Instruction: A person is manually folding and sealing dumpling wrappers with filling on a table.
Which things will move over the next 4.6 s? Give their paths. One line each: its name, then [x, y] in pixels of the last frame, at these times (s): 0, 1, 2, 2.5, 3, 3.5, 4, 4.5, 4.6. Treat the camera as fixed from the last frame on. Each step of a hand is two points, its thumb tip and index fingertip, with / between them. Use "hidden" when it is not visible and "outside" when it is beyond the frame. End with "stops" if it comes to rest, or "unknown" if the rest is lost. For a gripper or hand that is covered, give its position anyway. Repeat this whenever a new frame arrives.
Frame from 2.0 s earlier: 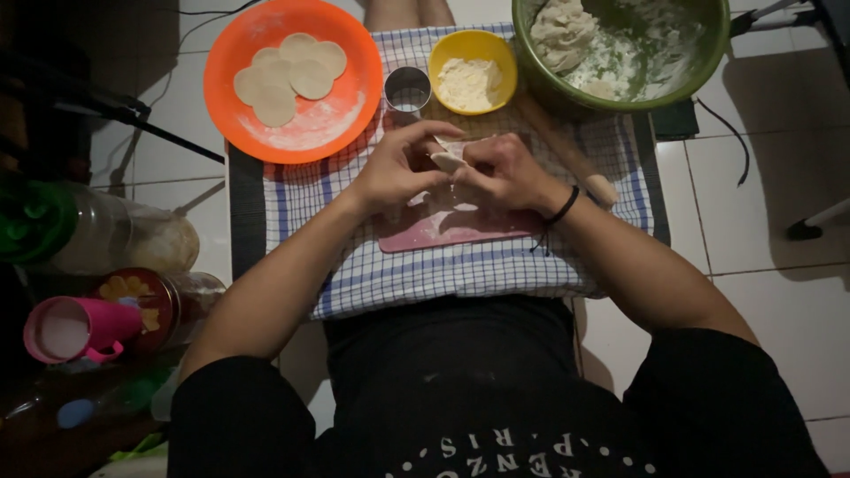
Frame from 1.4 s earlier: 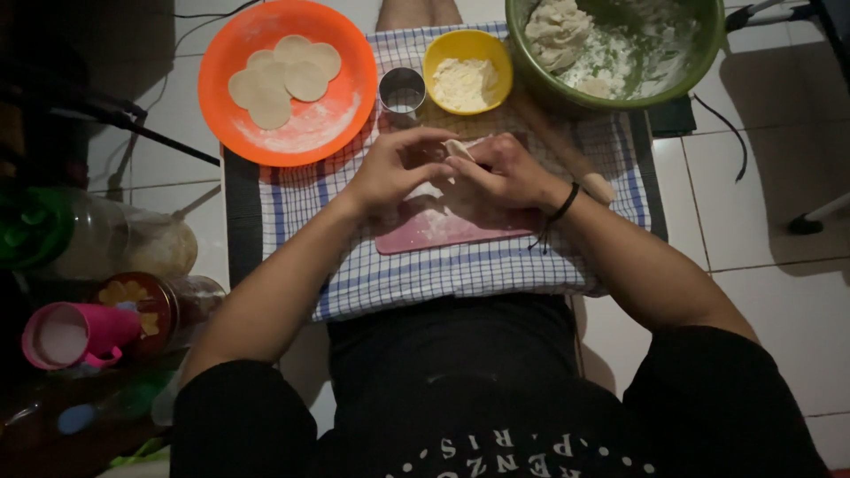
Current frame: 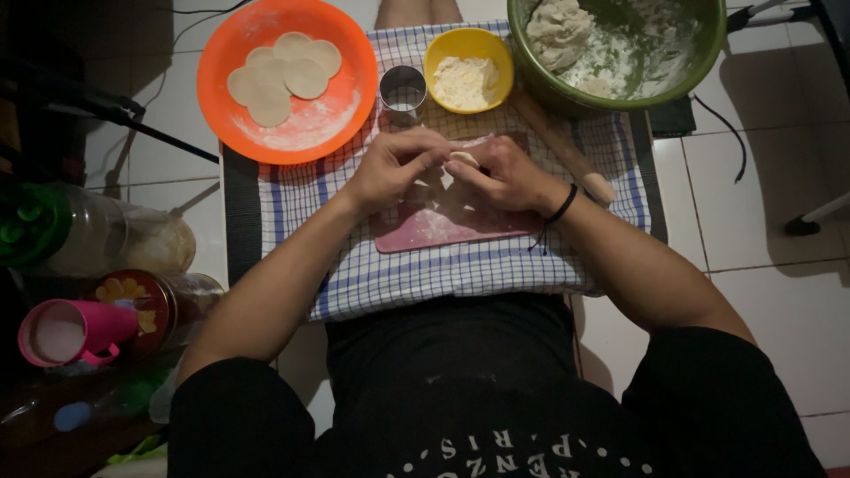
left hand: [448, 155]/[455, 151] [454, 176]/[458, 156] [457, 177]/[454, 174] [454, 158]/[448, 165] [453, 147]/[457, 145] [450, 153]/[453, 157] [448, 150]/[446, 129] [450, 150]/[446, 135] [451, 151]/[448, 135]
right hand: [443, 164]/[474, 186] [460, 159]/[490, 183] [457, 153]/[489, 183] [452, 164]/[476, 181] [450, 162]/[482, 184] [440, 175]/[472, 187] [443, 171]/[477, 185] [440, 165]/[452, 178] [443, 163]/[461, 183]

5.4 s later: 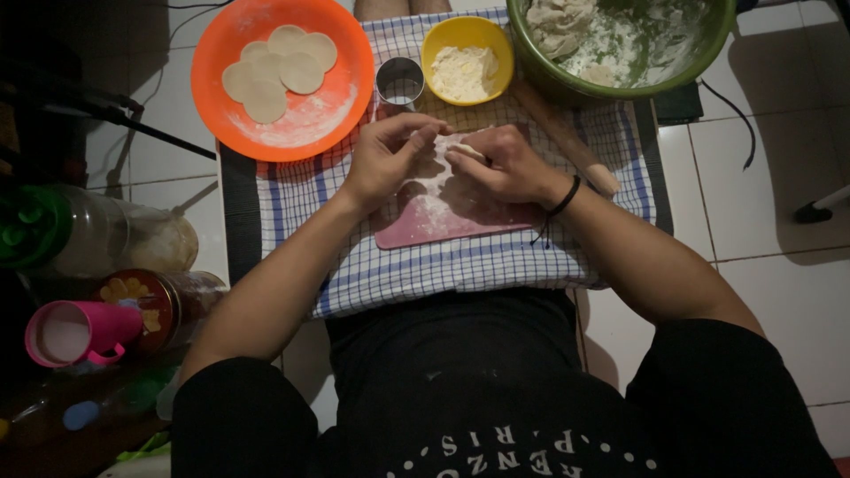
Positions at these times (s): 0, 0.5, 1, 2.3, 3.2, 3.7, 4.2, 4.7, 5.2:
left hand: [433, 109]/[440, 107] [460, 170]/[457, 155] [457, 166]/[452, 153] [453, 157]/[458, 140] [458, 166]/[462, 150] [456, 159]/[461, 143] [456, 154]/[457, 141] [446, 150]/[447, 136] [442, 153]/[447, 143]
right hand: [448, 156]/[470, 176] [459, 134]/[480, 161] [461, 142]/[473, 169] [456, 144]/[481, 168] [460, 139]/[486, 165] [457, 142]/[477, 160] [474, 118]/[473, 144] [485, 113]/[476, 109] [443, 81]/[442, 85]

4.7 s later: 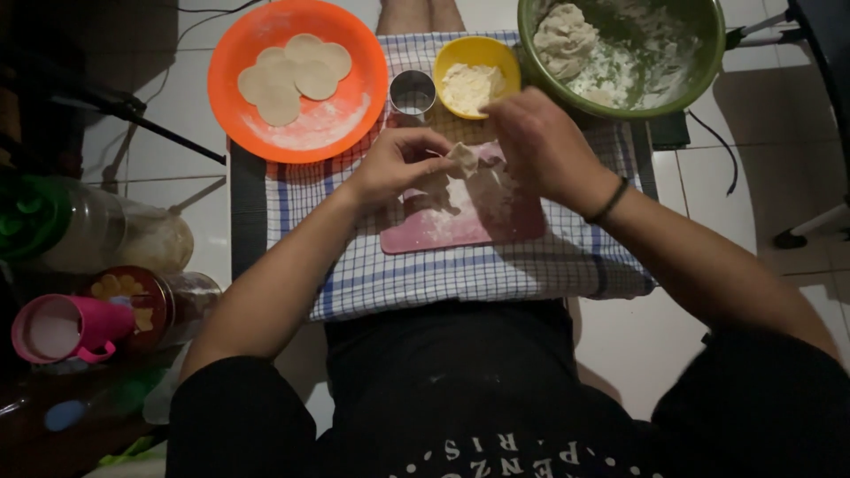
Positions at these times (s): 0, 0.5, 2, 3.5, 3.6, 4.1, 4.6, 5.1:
folded dumpling wrapper: [464, 159] [462, 159] [458, 149] [460, 126] [462, 126] [463, 126] [463, 148] [458, 148]
left hand: [456, 161]/[458, 148] [453, 164]/[457, 155] [457, 158]/[458, 156] [439, 148]/[449, 128] [444, 148]/[452, 129] [446, 149]/[453, 130] [460, 155]/[458, 126] [456, 142]/[454, 134]
right hand: [496, 129]/[488, 124] [453, 97]/[452, 101] [466, 154]/[462, 152] [514, 107]/[476, 121] [501, 117]/[477, 134] [496, 112]/[471, 134] [465, 151]/[461, 156] [457, 159]/[458, 161]

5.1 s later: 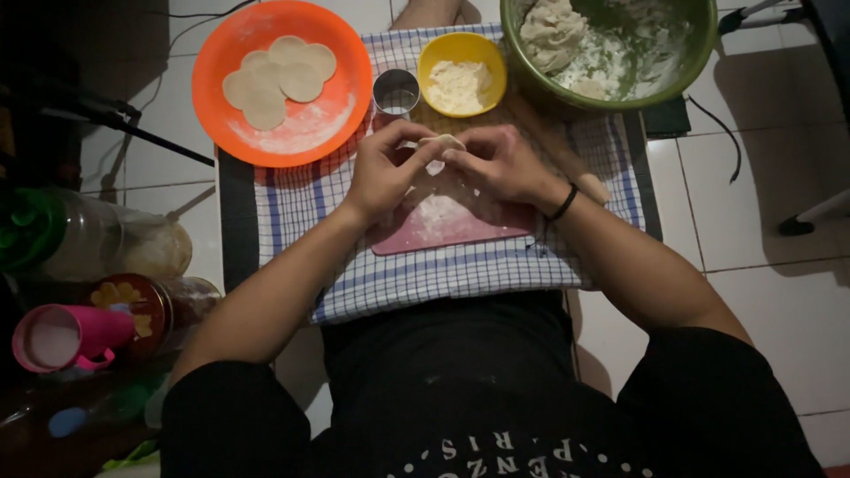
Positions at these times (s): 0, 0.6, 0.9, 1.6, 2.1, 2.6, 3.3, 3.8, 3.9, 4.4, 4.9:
folded dumpling wrapper: [444, 145] [449, 153] [449, 157] [450, 161] [448, 156] stops
left hand: [441, 139]/[439, 130] [444, 150]/[443, 143] [449, 158]/[447, 149] [449, 155]/[445, 144] [446, 149]/[444, 133] [447, 158]/[452, 139] stops
right hand: [443, 156]/[445, 157] [434, 167]/[436, 161] [438, 173]/[454, 175] [440, 177]/[456, 183] [430, 178]/[445, 181] [430, 176]/[452, 182] [436, 178]/[456, 182] stops

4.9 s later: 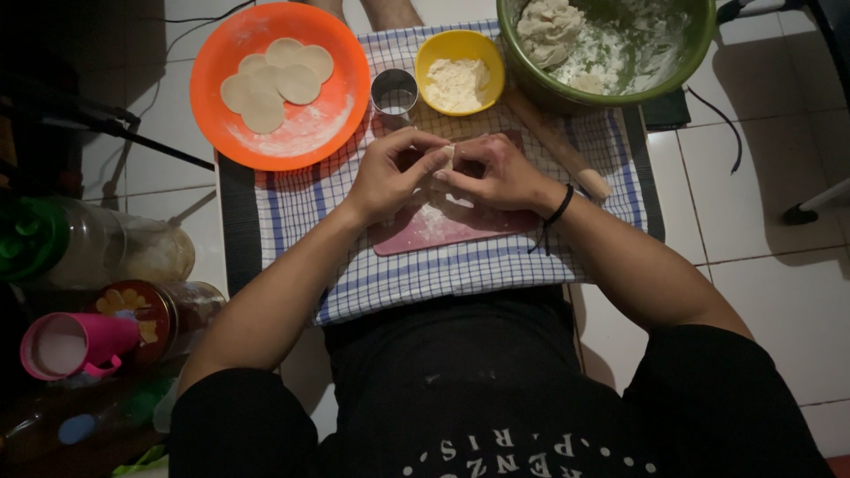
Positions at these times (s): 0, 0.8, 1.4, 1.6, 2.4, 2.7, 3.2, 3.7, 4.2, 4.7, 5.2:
folded dumpling wrapper: [445, 157] [444, 157] [446, 157] [446, 157] [446, 158] [445, 158] [445, 161] [447, 164] [444, 169] [450, 156] [462, 157]
left hand: [447, 154]/[450, 139] [448, 154]/[449, 139] [449, 156]/[450, 140] [449, 156]/[451, 140] [447, 157]/[451, 142] [448, 156]/[450, 143] [445, 158]/[445, 147] [451, 167]/[448, 154] [448, 160]/[439, 166] [409, 123]/[422, 128] [466, 145]/[468, 125]

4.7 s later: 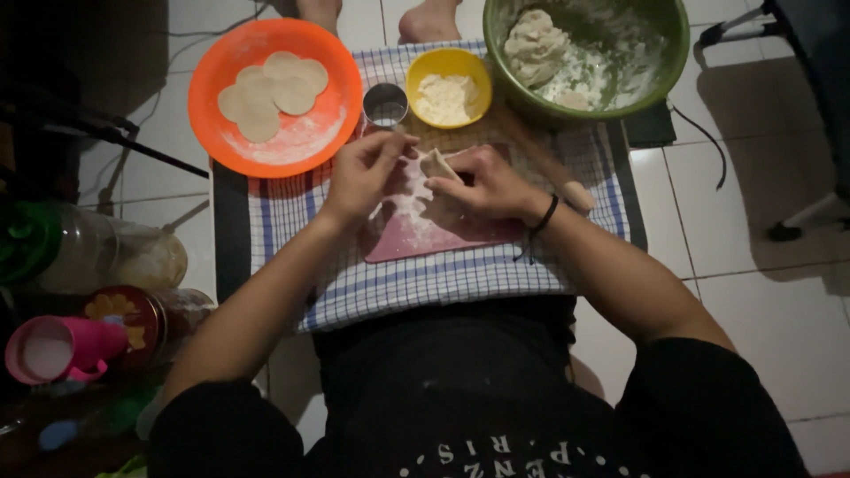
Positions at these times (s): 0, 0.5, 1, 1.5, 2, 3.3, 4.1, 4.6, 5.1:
left hand: [401, 135]/[414, 141] [455, 157]/[457, 138] [439, 145]/[443, 136] [441, 153]/[444, 133] [438, 153]/[436, 144] [437, 143]/[439, 148] [440, 148]/[442, 126] [438, 145]/[436, 124] [443, 150]/[430, 115]
right hand: [428, 183]/[447, 199] [434, 179]/[452, 188] [432, 177]/[459, 191] [432, 175]/[457, 191] [434, 178]/[462, 191] [434, 171]/[460, 193] [437, 170]/[459, 192] [429, 185]/[443, 185] [437, 174]/[446, 144]

